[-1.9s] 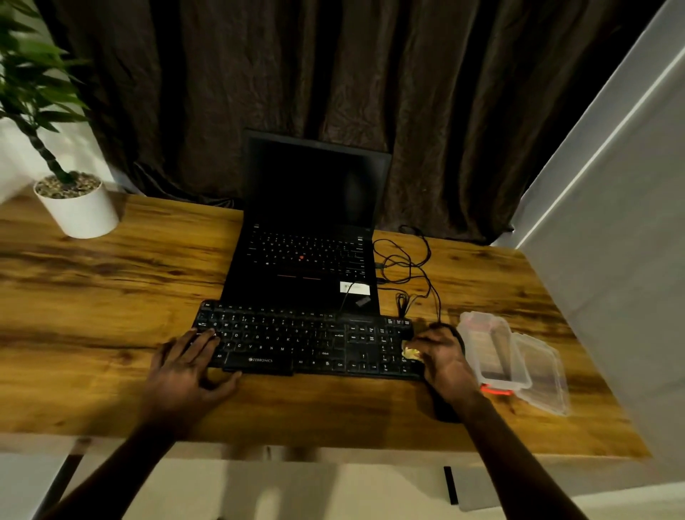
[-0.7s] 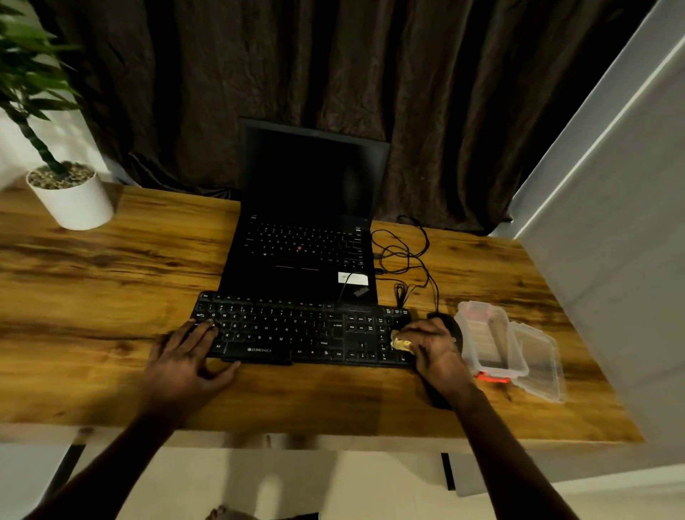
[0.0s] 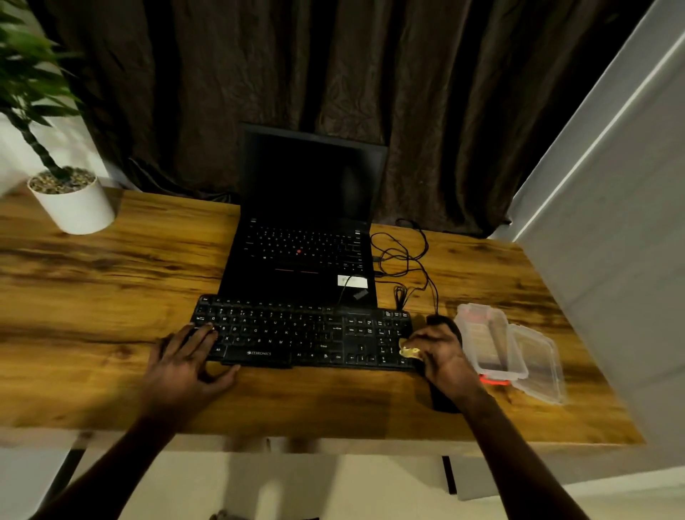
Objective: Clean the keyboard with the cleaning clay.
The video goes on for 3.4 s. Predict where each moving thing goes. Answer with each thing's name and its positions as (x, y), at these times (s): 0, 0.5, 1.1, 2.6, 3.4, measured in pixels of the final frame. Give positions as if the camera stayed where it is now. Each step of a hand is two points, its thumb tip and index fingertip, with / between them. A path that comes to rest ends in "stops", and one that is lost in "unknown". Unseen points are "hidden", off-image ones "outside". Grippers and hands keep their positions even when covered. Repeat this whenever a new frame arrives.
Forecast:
yellow cleaning clay: (409, 351) (397, 357) (417, 358) (316, 327) (233, 329)
left hand: (235, 370)/(211, 341) (236, 369)/(212, 341) (235, 370)/(210, 342) (240, 371)/(219, 343) (223, 353)/(209, 322)
right hand: (423, 360)/(405, 349) (407, 366)/(391, 355) (423, 377)/(414, 357) (325, 330)/(312, 318) (238, 321)/(235, 312)

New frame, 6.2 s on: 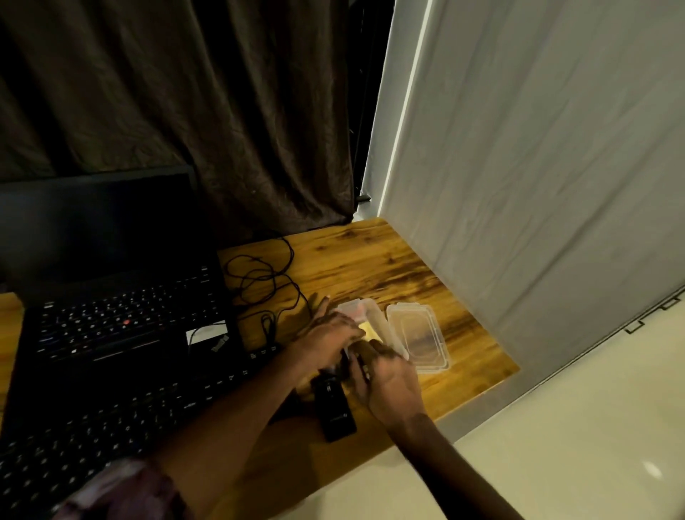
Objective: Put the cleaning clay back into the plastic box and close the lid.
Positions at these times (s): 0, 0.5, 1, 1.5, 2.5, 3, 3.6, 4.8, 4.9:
yellow cleaning clay: (368, 331) (362, 361) (362, 361) (362, 361) (362, 361) hidden hidden hidden hidden
black rectangular device: (333, 406) (324, 406) (365, 328) (351, 337) (360, 341) stops
clear plastic lid: (418, 337) (418, 337) (418, 337) (418, 337) (403, 318) (365, 327) (365, 337) (369, 342) (369, 342)
clear plastic box with red latches: (371, 329) (371, 329) (371, 329) (371, 329) (371, 329) (371, 329) (363, 343) (367, 345) (368, 346)
left hand: (346, 363)/(359, 344) (324, 340)/(337, 329) (309, 365)/(337, 326) (307, 356)/(337, 320) (315, 353)/(339, 318) (316, 357)/(343, 325) (340, 328)/(339, 306) (340, 317)/(331, 314) (338, 317)/(332, 314)
right hand: (351, 357)/(351, 355) (311, 409)/(324, 373) (358, 339)/(370, 317) (347, 346)/(345, 328) (415, 323)/(425, 307) (350, 358)/(355, 329) (372, 346)/(366, 328) (394, 356)/(400, 365) (396, 356)/(395, 372)

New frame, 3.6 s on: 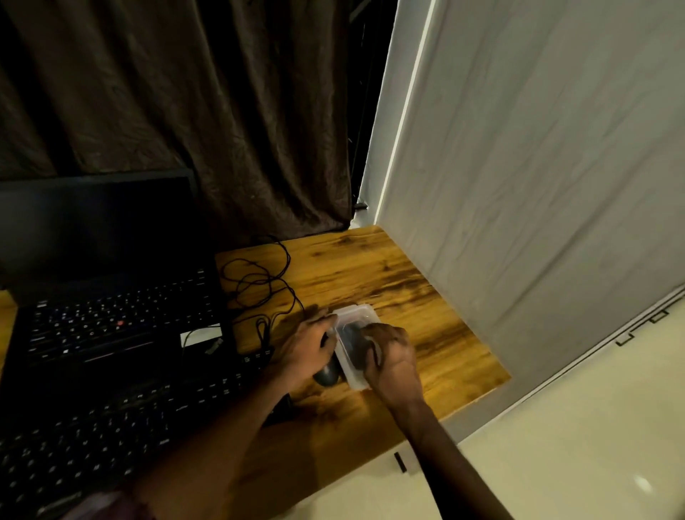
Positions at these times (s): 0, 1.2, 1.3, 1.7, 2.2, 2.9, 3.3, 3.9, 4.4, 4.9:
clear plastic box with red latches: (359, 347) (371, 346) stops
left hand: (336, 332)/(335, 310) (336, 321)/(328, 318) (334, 321)/(328, 318) (333, 318)/(339, 308) (334, 316)/(342, 307) (359, 349)/(345, 314) (358, 350)/(340, 305) (354, 318)/(339, 306) (344, 316)/(343, 312) (347, 312)/(343, 303)
right hand: (368, 350)/(362, 333) (389, 361)/(395, 369) (391, 361)/(390, 376) (391, 359)/(395, 369) (384, 364)/(388, 344) (383, 361)/(394, 345) (392, 385)/(390, 362) (387, 377)/(404, 372) (384, 366)/(386, 376) (381, 387)/(384, 361)

